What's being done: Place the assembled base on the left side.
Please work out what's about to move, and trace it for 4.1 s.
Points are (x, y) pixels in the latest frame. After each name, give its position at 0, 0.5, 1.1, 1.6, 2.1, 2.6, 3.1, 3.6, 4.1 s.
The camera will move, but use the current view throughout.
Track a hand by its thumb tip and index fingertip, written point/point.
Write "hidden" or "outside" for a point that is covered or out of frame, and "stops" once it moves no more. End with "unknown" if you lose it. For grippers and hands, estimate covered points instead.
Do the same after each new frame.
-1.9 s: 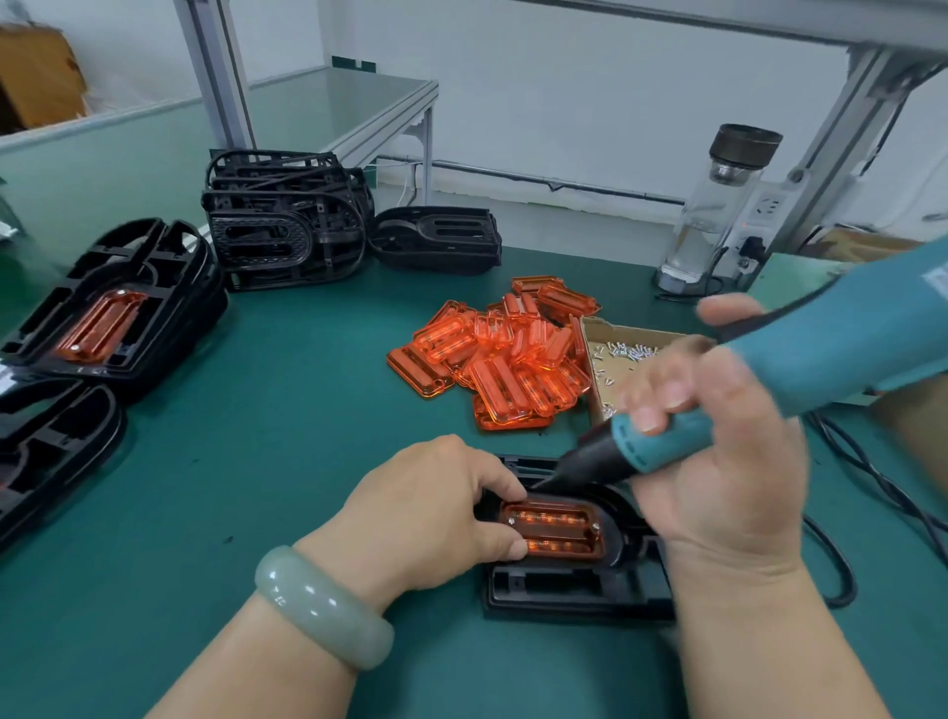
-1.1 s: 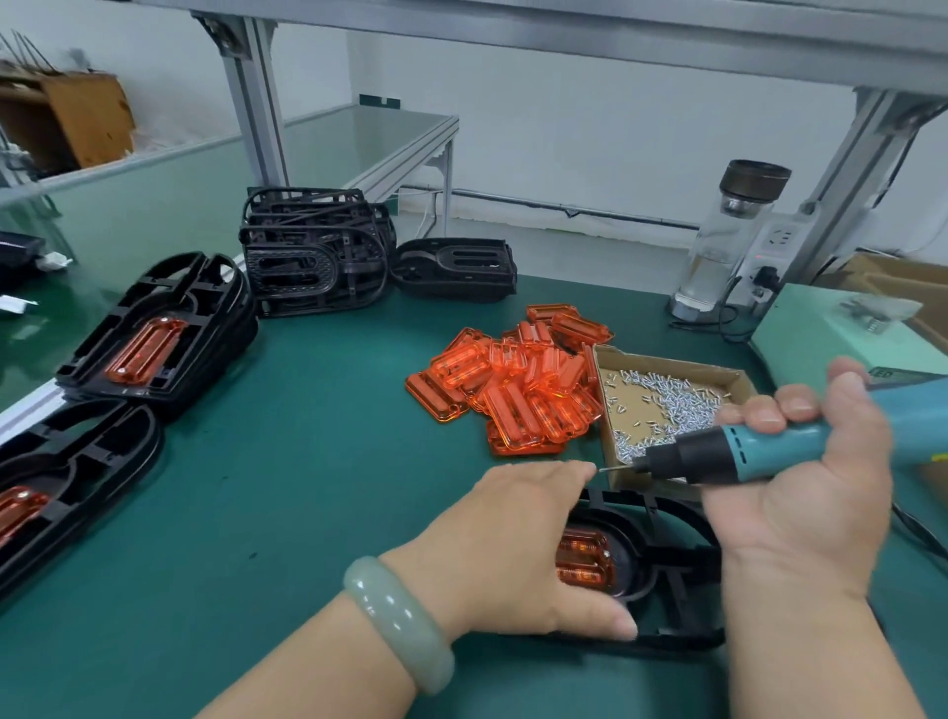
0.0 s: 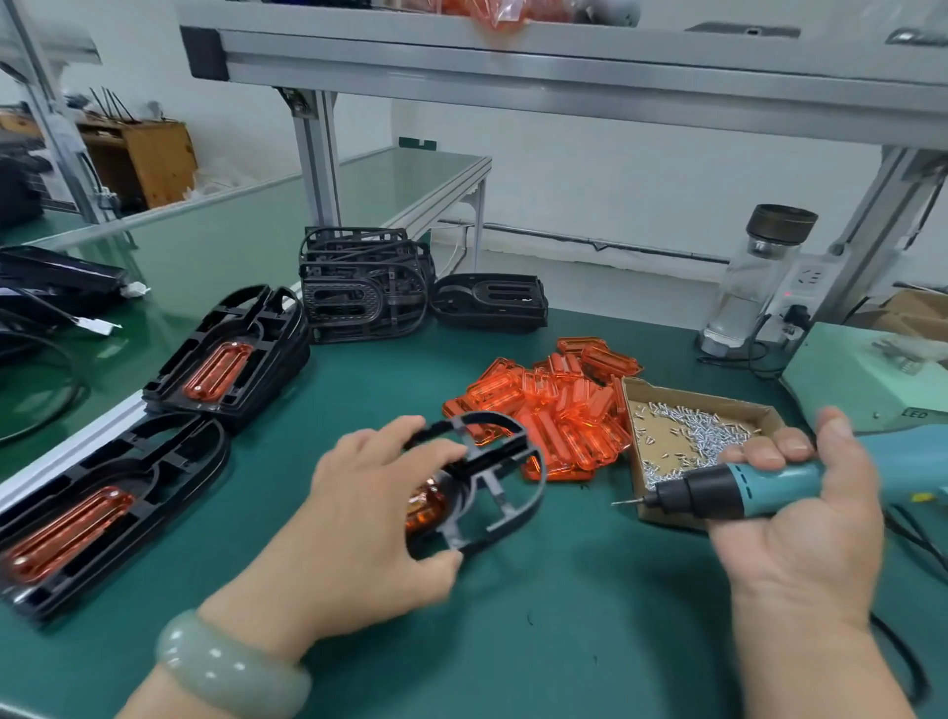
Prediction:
teal electric screwdriver: (837, 477) (808, 474) (804, 474) (806, 475) (790, 471) (786, 468) stops
black base with fitted orange reflector: (444, 492) (146, 458) (117, 472) (68, 476) (243, 410) stops
black plastic base: (364, 304) (364, 304) (364, 304) (364, 304) (364, 304) (364, 304) (375, 311) (386, 319) (433, 372)
left hand: (458, 560)/(471, 440) (184, 498)/(177, 414) (146, 501)/(140, 429) (226, 464)/(190, 410) (400, 378)/(390, 333) unknown
right hand: (820, 413)/(827, 423) (795, 414)/(800, 420) (780, 417)/(791, 423) (785, 418)/(795, 426) (767, 419)/(770, 419) unknown

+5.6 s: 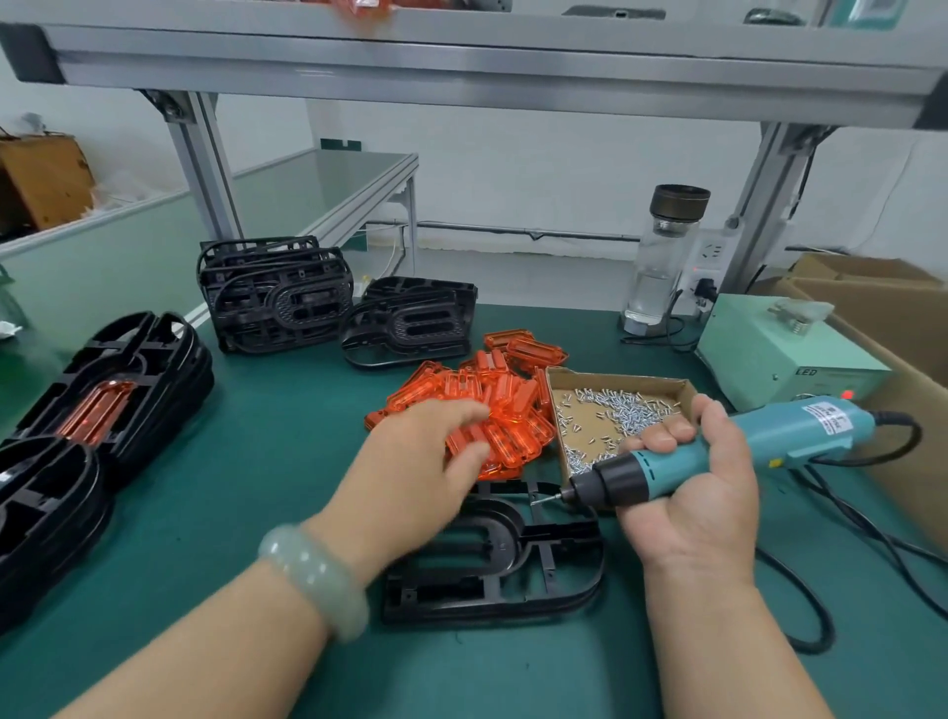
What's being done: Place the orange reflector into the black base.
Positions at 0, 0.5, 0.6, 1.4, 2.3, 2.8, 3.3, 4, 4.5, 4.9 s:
teal electric screwdriver: (718, 454) (686, 447) (682, 447) (631, 448) (649, 453) (673, 458) (669, 455) (666, 454) (677, 450) (701, 446)
orange reflector: hidden hidden (491, 412) (483, 445) (427, 499) (454, 526) (448, 543) (450, 544) (464, 558) (481, 555)
left hand: (489, 438)/(497, 398) (490, 411)/(527, 386) (496, 409)/(518, 376) (460, 467)/(462, 411) (415, 491)/(410, 467) (452, 514)/(442, 497) (445, 533)/(429, 519) (447, 543)/(426, 538) (458, 549)/(441, 560) (529, 437)/(550, 439)
right hand: (701, 396)/(700, 410) (666, 392)/(668, 398) (662, 393)/(663, 398) (607, 411)/(600, 400) (636, 402)/(630, 395) (664, 402)/(659, 402) (655, 399)/(653, 405) (653, 402)/(648, 401) (659, 398)/(657, 400) (679, 399)/(678, 391)

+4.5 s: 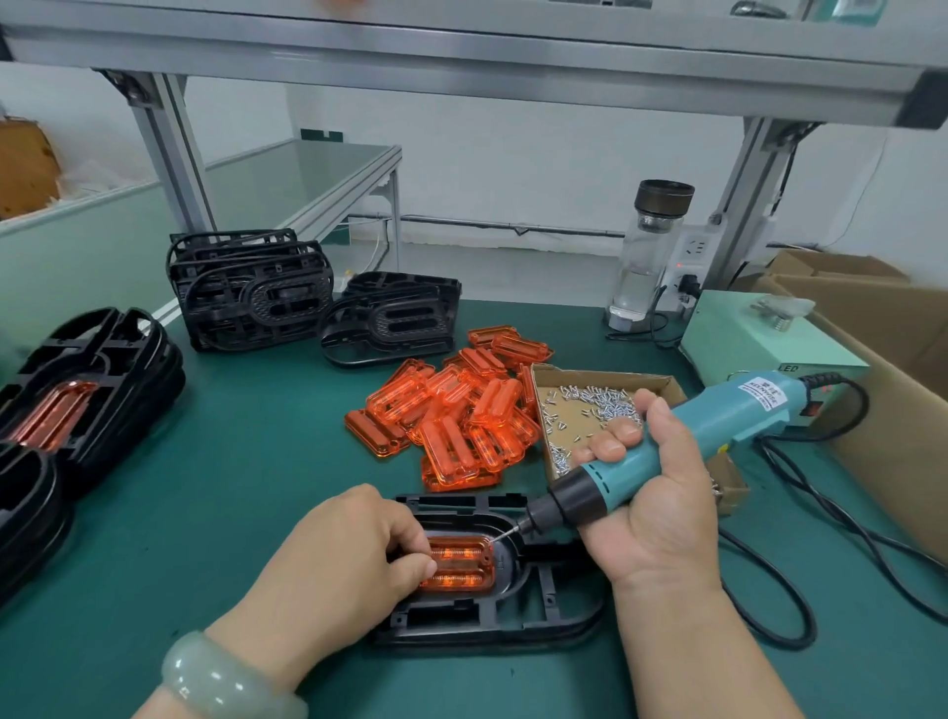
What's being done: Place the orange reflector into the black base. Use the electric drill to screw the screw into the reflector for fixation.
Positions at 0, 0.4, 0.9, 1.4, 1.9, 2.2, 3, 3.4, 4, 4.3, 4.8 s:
teal electric screwdriver: (664, 449) (687, 444) (689, 443) (687, 443) (685, 443) (684, 442) (671, 445) (666, 451) (668, 455) (670, 454) (687, 448)
left hand: (441, 552)/(424, 565) (514, 437)/(535, 439) (551, 440)/(562, 438) (576, 434)/(578, 447) (600, 442)/(610, 439) (594, 416)/(608, 415) (441, 467)/(445, 437) (442, 480)/(443, 467) (466, 491)/(485, 486) (466, 495)/(489, 491) (465, 483)/(488, 476)
right hand: (645, 397)/(644, 398) (666, 397)/(664, 389) (662, 397)/(661, 386) (661, 398)/(659, 385) (660, 394)/(657, 384) (661, 396)/(656, 386) (661, 394)/(643, 380) (663, 395)/(655, 396) (670, 394)/(661, 393) (666, 396)/(661, 394) (661, 394)/(663, 383)

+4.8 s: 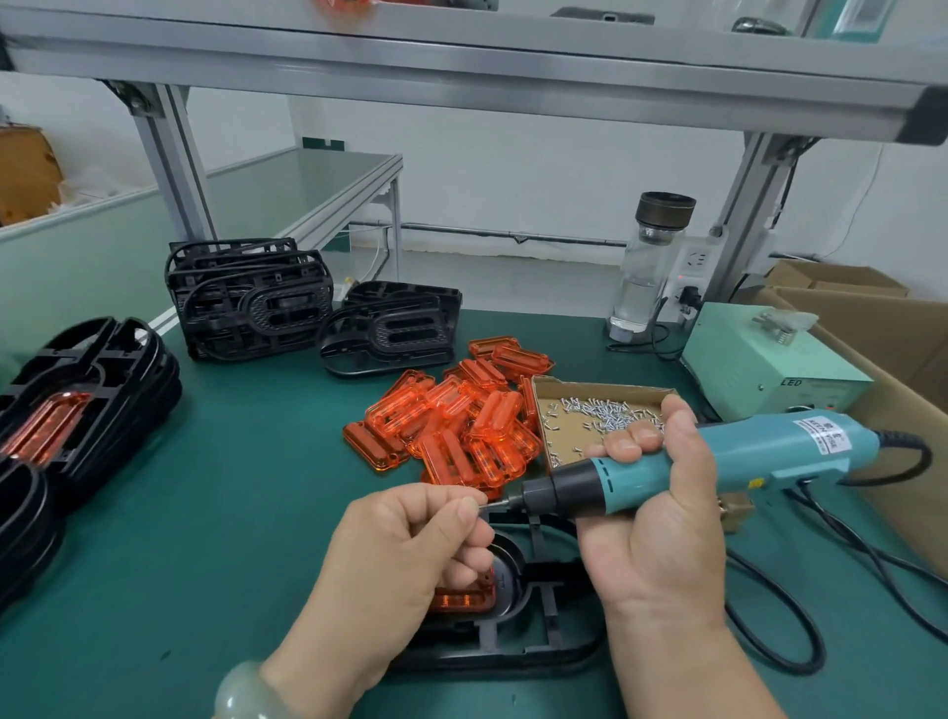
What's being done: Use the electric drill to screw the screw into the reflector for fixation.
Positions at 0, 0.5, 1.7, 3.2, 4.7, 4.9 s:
teal electric screwdriver: (696, 467) (695, 468) (691, 475) (698, 441) (648, 399) (654, 402)
small silver screw: (483, 508) (481, 506) (492, 510) (502, 571) (497, 580) (497, 579)
left hand: (467, 501)/(492, 494) (469, 494)/(490, 496) (488, 516)/(498, 498) (470, 571)/(486, 560) (481, 571)/(491, 559) (482, 568)/(489, 560)
right hand: (669, 412)/(671, 400) (665, 415)/(671, 405) (676, 416)/(679, 410) (626, 411)/(640, 408) (556, 415)/(555, 374) (563, 420)/(562, 386)

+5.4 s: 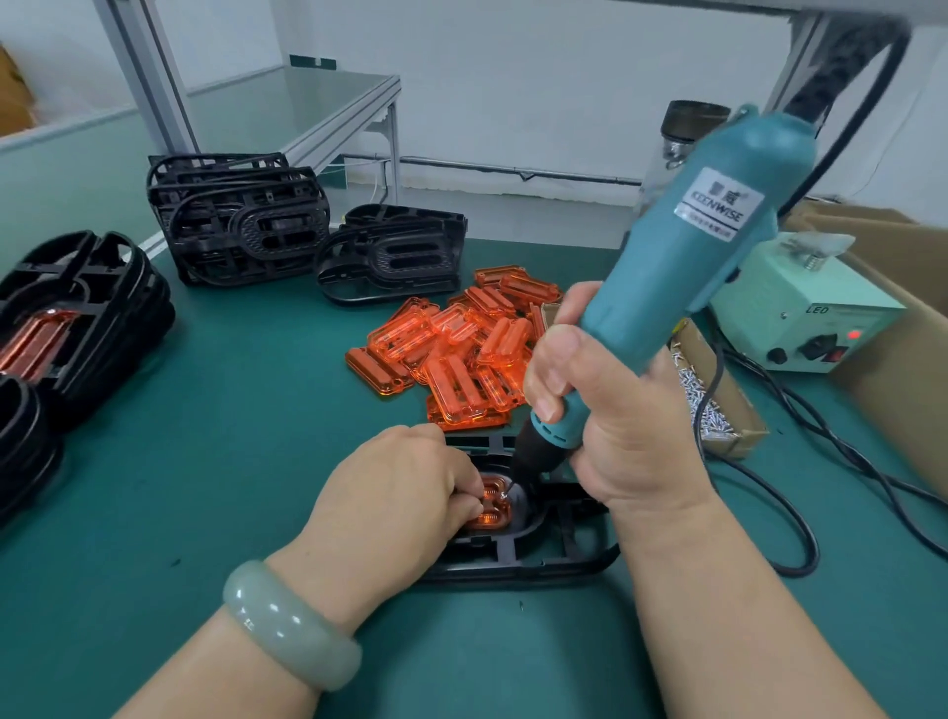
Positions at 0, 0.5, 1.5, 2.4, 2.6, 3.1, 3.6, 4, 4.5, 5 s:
teal electric screwdriver: (664, 274) (684, 302) (713, 317) (751, 330) (774, 328) (774, 343) (774, 343) (770, 349) (749, 361) (719, 384)
left hand: (488, 486)/(492, 481) (489, 483)/(492, 474) (492, 489)/(496, 478) (489, 479)/(489, 485) (506, 422)/(500, 438) (600, 383)/(612, 396) (602, 368)/(610, 376) (597, 334)/(607, 325) (454, 364)/(457, 351) (459, 419)/(468, 397)
right hand: (542, 332)/(558, 322) (560, 345)/(572, 301) (580, 352)/(588, 311) (649, 330)/(652, 292) (665, 327)/(680, 293) (700, 328)/(705, 295) (699, 328)/(703, 297) (699, 327)/(703, 298) (691, 326)/(699, 302) (713, 322)/(703, 321)

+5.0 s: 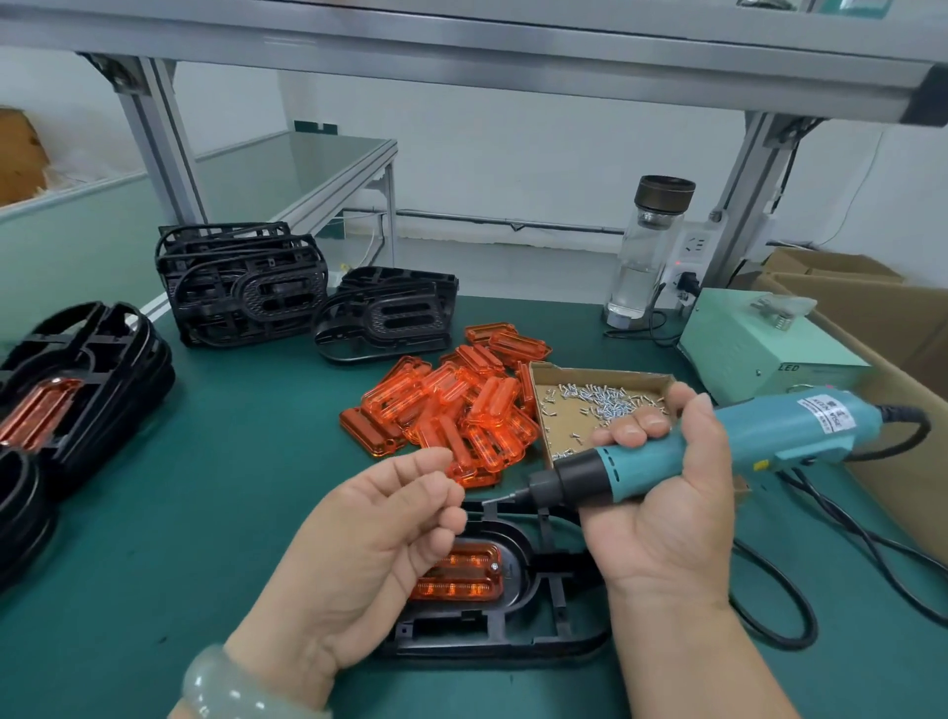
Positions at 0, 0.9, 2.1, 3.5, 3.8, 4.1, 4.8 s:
teal electric screwdriver: (696, 452) (688, 453) (700, 453) (679, 442) (668, 425) (655, 417) (605, 378)
black plastic base: (496, 583) (496, 583) (496, 583) (518, 594) (533, 606) stops
orange reflector: (455, 571) (455, 571) (455, 571) (477, 580) (498, 592) stops
small silver screw: hidden (480, 486) (488, 489) (468, 540) (463, 570) (464, 582) (450, 602)
left hand: (449, 490)/(458, 465) (477, 485)/(494, 489) (476, 476)/(490, 515) (448, 600)/(452, 548) (477, 626)/(474, 566) (478, 622)/(473, 567) (480, 621)/(472, 577)
right hand: (686, 394)/(678, 391) (700, 396)/(684, 395) (685, 393)/(681, 396) (635, 386)/(644, 404) (598, 399)/(605, 392) (578, 405)/(586, 394) (476, 439)/(492, 389)

